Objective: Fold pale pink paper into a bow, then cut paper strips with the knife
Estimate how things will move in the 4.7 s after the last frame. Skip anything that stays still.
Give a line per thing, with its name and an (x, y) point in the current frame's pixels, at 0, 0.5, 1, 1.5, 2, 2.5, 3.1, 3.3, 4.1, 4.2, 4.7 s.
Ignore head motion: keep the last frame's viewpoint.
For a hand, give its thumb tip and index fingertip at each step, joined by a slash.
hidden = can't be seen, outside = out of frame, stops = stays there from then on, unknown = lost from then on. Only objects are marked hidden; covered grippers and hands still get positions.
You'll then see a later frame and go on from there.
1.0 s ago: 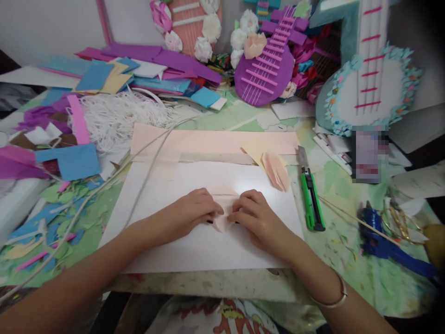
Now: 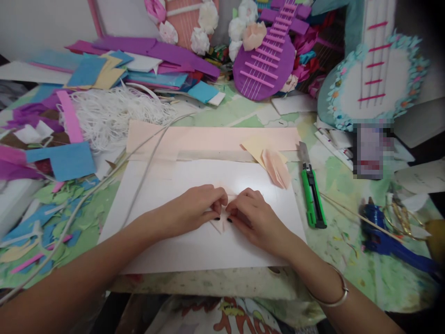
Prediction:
left hand: (217, 212)/(222, 210) (211, 219)/(211, 216) (211, 211)/(211, 221) (215, 211)/(214, 218) (213, 209)/(214, 217) (212, 210)/(214, 212) (212, 255)/(220, 231) (215, 277)/(221, 230) (222, 282)/(226, 228) (226, 282)/(228, 228) (228, 280)/(228, 228)
right hand: (234, 215)/(231, 217) (233, 215)/(231, 217) (232, 215)/(231, 217) (233, 214)/(231, 218) (235, 214)/(230, 219) (234, 215)/(219, 219) (233, 216)/(219, 221) (234, 217)/(220, 220) (235, 215)/(225, 209) stops

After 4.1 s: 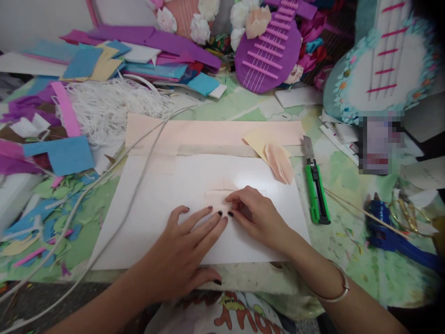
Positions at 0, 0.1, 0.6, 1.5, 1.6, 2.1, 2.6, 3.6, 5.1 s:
left hand: (224, 277)/(228, 224) (228, 276)/(230, 223) (230, 275)/(230, 223) (233, 267)/(231, 226) (233, 268)/(230, 227) (223, 264)/(226, 230) (214, 208)/(220, 207) (215, 206)/(215, 210) (204, 203)/(216, 208)
right hand: (237, 210)/(227, 204) (237, 210)/(227, 204) (236, 209)/(228, 204) (246, 207)/(237, 200) (245, 207)/(237, 201) (245, 214)/(233, 213) (236, 245)/(224, 228) (238, 245)/(224, 227) (240, 217)/(239, 219)

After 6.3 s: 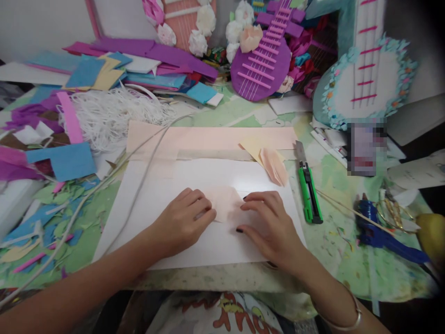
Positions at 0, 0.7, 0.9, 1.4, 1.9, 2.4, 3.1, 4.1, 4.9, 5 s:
left hand: (209, 213)/(210, 218) (208, 212)/(214, 216) (206, 212)/(212, 215) (208, 215)/(213, 217) (208, 211)/(208, 215) (207, 208)/(207, 213) (211, 210)/(213, 215) (207, 220)/(216, 215) stops
right hand: (244, 221)/(242, 209) (243, 219)/(235, 217) (240, 218)/(233, 214) (246, 214)/(235, 214) (243, 212)/(239, 214) (243, 211)/(240, 214) (239, 216)/(230, 215) (240, 226)/(231, 216) (240, 214)/(235, 215) (240, 215)/(235, 215)

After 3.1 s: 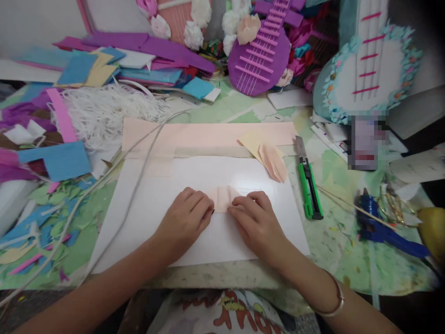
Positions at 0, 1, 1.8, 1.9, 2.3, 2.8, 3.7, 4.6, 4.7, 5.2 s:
left hand: (210, 208)/(212, 212) (206, 218)/(215, 212) (206, 220)/(217, 212) (206, 220)/(217, 213) (207, 223)/(221, 213) (205, 225)/(219, 216) (202, 227)/(209, 222) (215, 242)/(222, 222) (220, 246)/(222, 218) (206, 214)/(215, 208)
right hand: (239, 213)/(229, 213) (239, 224)/(230, 214) (239, 212)/(235, 212) (239, 213)/(235, 213) (237, 216)/(228, 215) (234, 229)/(224, 216) (246, 230)/(237, 224) (235, 245)/(223, 232) (245, 230)/(227, 221) (238, 196)/(227, 198)

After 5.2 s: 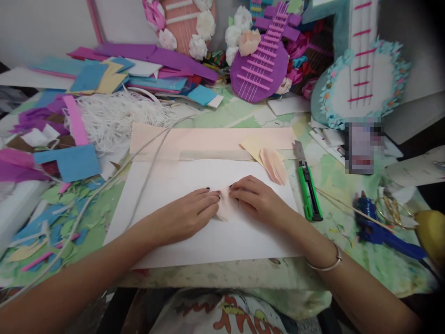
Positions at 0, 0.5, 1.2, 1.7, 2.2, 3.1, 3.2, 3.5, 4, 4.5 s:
small folded pale pink paper: (225, 203) (224, 194) (227, 201) (225, 204) (227, 206) (238, 205) stops
left hand: (210, 214)/(219, 209) (208, 197)/(215, 188) (208, 213)/(217, 213) (207, 211)/(213, 211) (212, 216)/(221, 210) (229, 222)/(238, 203) (229, 222)/(238, 203) (227, 229)/(238, 206) (230, 240)/(237, 213) (231, 245)/(245, 211)
right hand: (241, 197)/(230, 199) (241, 203)/(232, 195) (246, 207)/(237, 205) (246, 207)/(237, 208) (247, 213)/(234, 211) (250, 216)/(237, 208) (251, 216)/(238, 208) (251, 217)/(238, 210) (254, 210)/(242, 204) (254, 209)/(243, 206)

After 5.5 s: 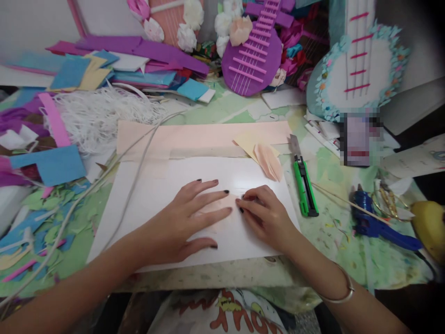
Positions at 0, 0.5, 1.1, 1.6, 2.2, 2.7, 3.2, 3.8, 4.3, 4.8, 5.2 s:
small folded pale pink paper: (230, 203) (220, 212) (224, 212) (221, 213) (220, 209) stops
left hand: (212, 240)/(226, 215) (204, 236)/(210, 230) (209, 227)/(213, 227) (205, 227)/(207, 223) (201, 221)/(206, 222) (199, 216)/(203, 220) (200, 215)/(203, 219) (205, 228)/(215, 221) (201, 235)/(216, 220) (199, 235)/(210, 223) (197, 233)/(205, 225)
right hand: (248, 209)/(235, 204) (245, 208)/(236, 206) (243, 218)/(235, 209) (243, 213)/(233, 213) (241, 213)/(231, 211) (239, 213)/(235, 214) (239, 211)/(237, 213) (237, 216)/(228, 217) (238, 228)/(224, 217) (244, 229)/(231, 216) (250, 227)/(239, 216)

